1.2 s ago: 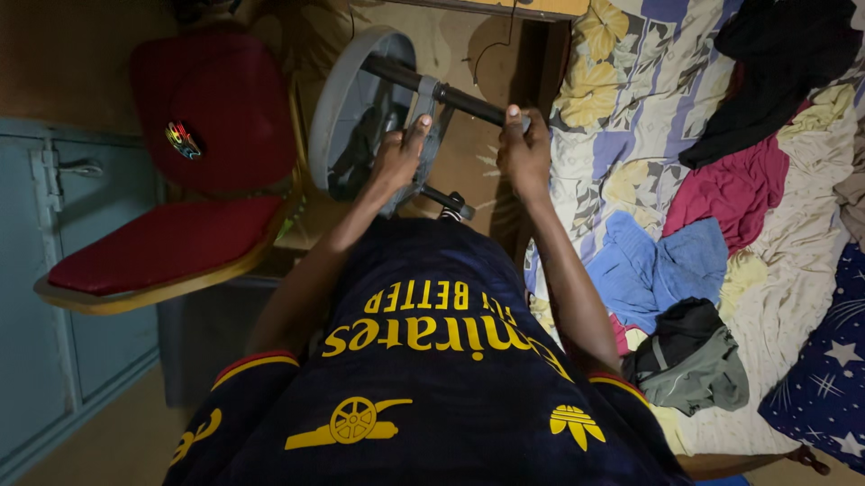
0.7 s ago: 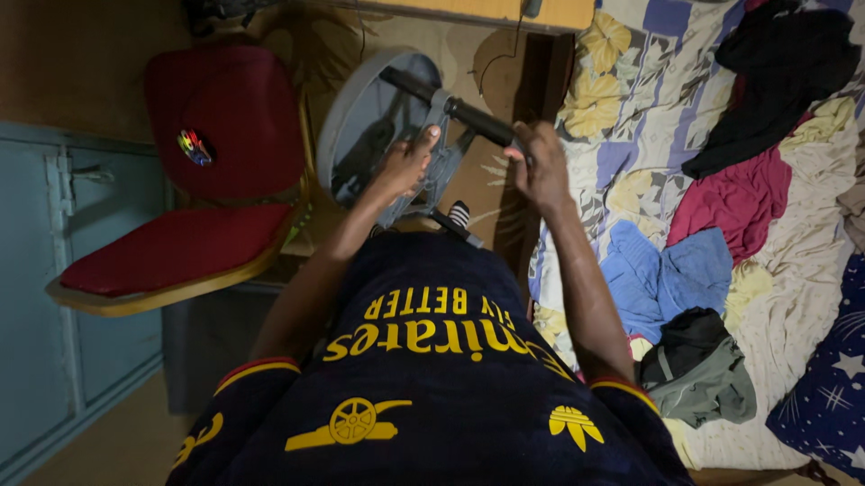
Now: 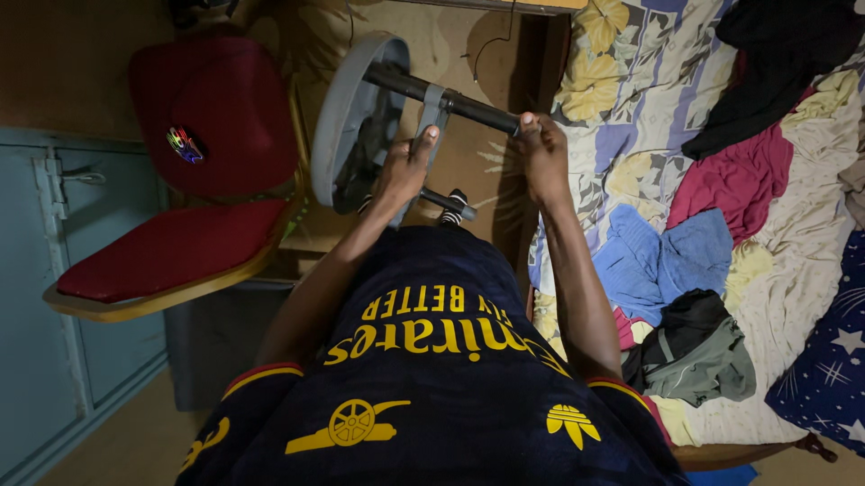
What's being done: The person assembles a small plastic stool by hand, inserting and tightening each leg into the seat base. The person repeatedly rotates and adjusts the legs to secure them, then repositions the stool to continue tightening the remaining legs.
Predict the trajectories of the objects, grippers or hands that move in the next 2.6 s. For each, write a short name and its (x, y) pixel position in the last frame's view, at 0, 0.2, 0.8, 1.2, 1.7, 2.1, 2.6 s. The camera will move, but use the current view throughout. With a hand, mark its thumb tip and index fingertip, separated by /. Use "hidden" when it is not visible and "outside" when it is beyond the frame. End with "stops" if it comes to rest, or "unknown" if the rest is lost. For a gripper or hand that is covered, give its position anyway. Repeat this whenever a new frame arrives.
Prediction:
right hand: (526, 112)/(513, 125) (521, 126)/(518, 120) (526, 131)/(509, 146) (508, 154)/(507, 136) (503, 178)/(498, 163) (522, 150)/(508, 152) (506, 172)/(507, 148)

